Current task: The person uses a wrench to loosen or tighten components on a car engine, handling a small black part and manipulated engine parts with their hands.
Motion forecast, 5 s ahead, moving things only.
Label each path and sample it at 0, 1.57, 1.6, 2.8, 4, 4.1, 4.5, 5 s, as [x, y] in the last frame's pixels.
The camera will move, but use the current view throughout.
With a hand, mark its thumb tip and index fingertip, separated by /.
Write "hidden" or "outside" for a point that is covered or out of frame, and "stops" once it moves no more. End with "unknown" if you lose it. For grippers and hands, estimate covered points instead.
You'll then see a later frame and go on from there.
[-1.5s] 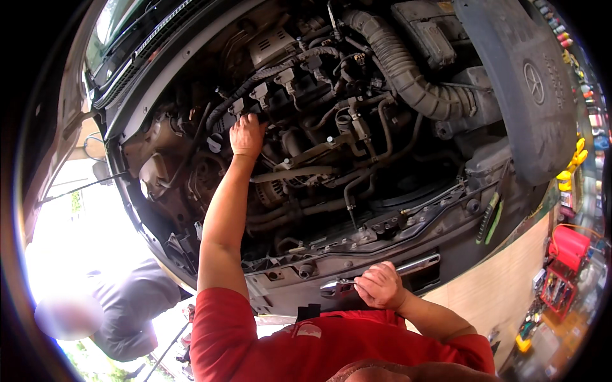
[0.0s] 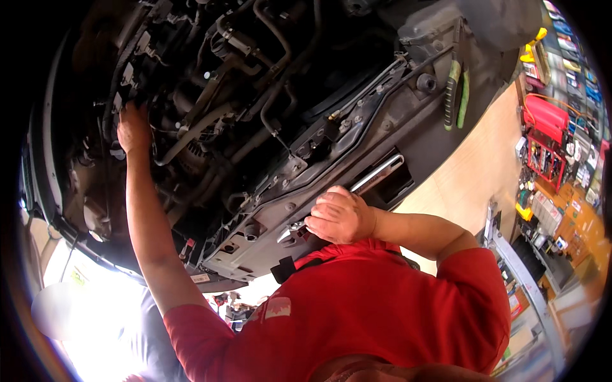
small black valve: hidden [167, 224] [172, 233] [220, 285] [242, 292] [240, 298] [250, 297] outside
left hand: [142, 105]/[132, 106] [172, 233]/[159, 216] [178, 243]/[164, 224] [231, 287]/[213, 280] [254, 298]/[240, 286] [254, 306]/[241, 290] [261, 305]/[248, 288] outside
right hand: [317, 227]/[311, 219] [318, 203]/[315, 202] [316, 202]/[314, 201] [275, 240]/[268, 238] [194, 332]/[177, 341] [200, 334]/[183, 343] [204, 337]/[174, 343] [288, 252]/[277, 242]

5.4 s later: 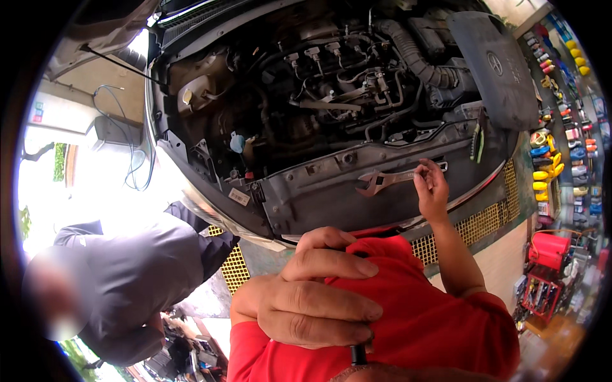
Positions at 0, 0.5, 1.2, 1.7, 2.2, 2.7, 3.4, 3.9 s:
small black valve: [359, 351] [370, 350] [383, 336] [386, 331] [276, 153] [369, 347] [373, 351] hidden
left hand: [361, 338]/[366, 328] [365, 338]/[373, 331] [387, 344]/[386, 345] [384, 333]/[390, 333] [275, 164]/[278, 146] [371, 339]/[377, 330] [377, 338]/[392, 337] [347, 219]/[336, 193]
right hand: [416, 175]/[419, 160] [417, 171]/[421, 155] [434, 185]/[301, 187] [429, 191]/[296, 189] [420, 172]/[377, 164] [450, 172]/[412, 161] [445, 171]/[406, 159] [440, 170]/[403, 159]

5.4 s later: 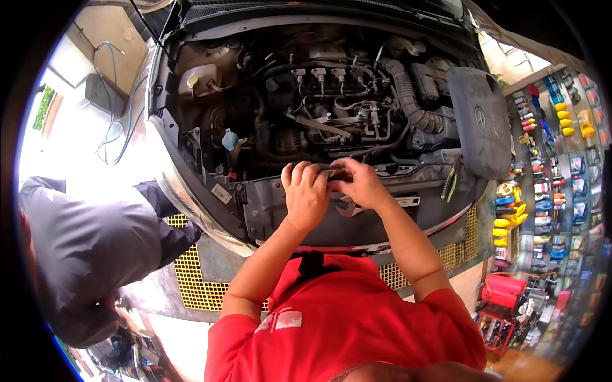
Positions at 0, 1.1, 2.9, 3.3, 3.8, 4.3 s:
small black valve: [334, 174] [318, 91] [319, 93] [319, 93] hidden hidden
left hand: [328, 187]/[327, 172] [269, 104]/[254, 102] [275, 104]/[260, 101] stops
right hand: [331, 186]/[330, 173] [317, 95]/[319, 88] [315, 93]/[325, 91] stops

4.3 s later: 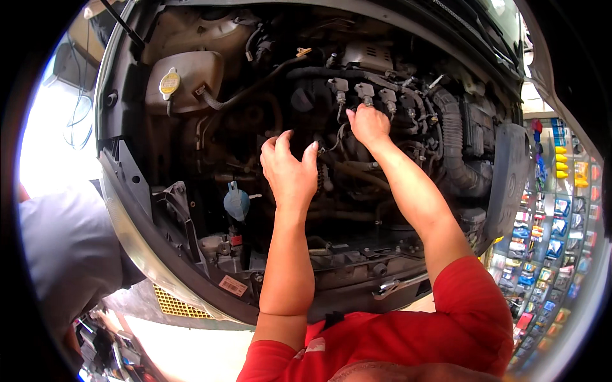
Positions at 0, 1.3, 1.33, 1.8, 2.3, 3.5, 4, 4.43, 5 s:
left hand: [313, 145]/[288, 132] [332, 187]/[319, 162] [334, 190]/[321, 163] [329, 173]/[298, 153] [328, 161]/[304, 144] [331, 166]/[308, 146] [332, 166]/[309, 146] [334, 167]/[311, 147] [335, 179]/[326, 156]

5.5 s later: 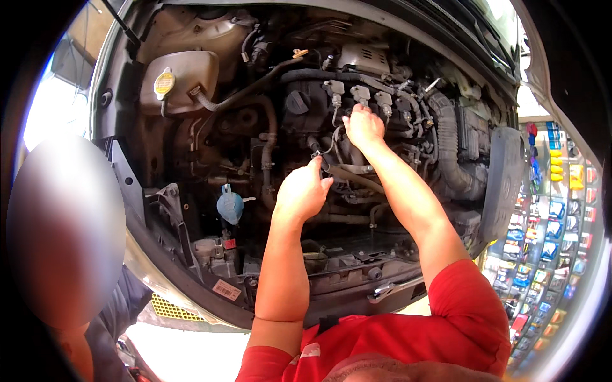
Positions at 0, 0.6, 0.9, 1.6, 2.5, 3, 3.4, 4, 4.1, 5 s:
left hand: [330, 181]/[316, 160] [331, 179]/[316, 161] [333, 180]/[318, 162] [331, 180]/[315, 160] [318, 179]/[306, 155] [327, 178]/[315, 154] [321, 180]/[310, 155] [324, 178]/[311, 153] [323, 178]/[311, 152] [310, 172]/[299, 148]
right hand: [346, 117]/[358, 116] [348, 117]/[359, 116] [348, 114]/[360, 118] [349, 117]/[356, 117] [335, 110]/[342, 117] [345, 111]/[350, 118] [341, 112]/[338, 110] [342, 111]/[347, 119] [343, 110]/[347, 119] [367, 130]/[369, 140]

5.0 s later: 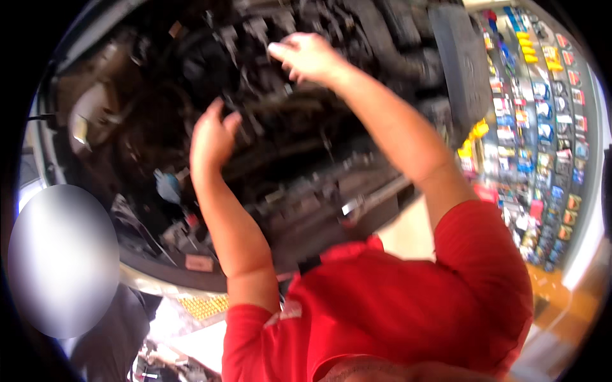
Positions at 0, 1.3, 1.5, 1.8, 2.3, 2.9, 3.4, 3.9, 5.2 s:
silver adjustable wrench: [375, 197] [390, 137] [354, 74] [313, 51] [306, 47] [303, 47] [301, 53] [303, 77] [311, 71]
left hand: [236, 116]/[220, 100] [248, 105]/[229, 92] [247, 109]/[229, 95] stops
right hand: [274, 53]/[286, 62] [375, 112]/[371, 117] [324, 62]/[330, 65] [290, 51]/[301, 45] [284, 50]/[296, 41] [280, 50]/[296, 41] [278, 54]/[296, 46] [273, 59]/[286, 64] [282, 57]/[297, 58]

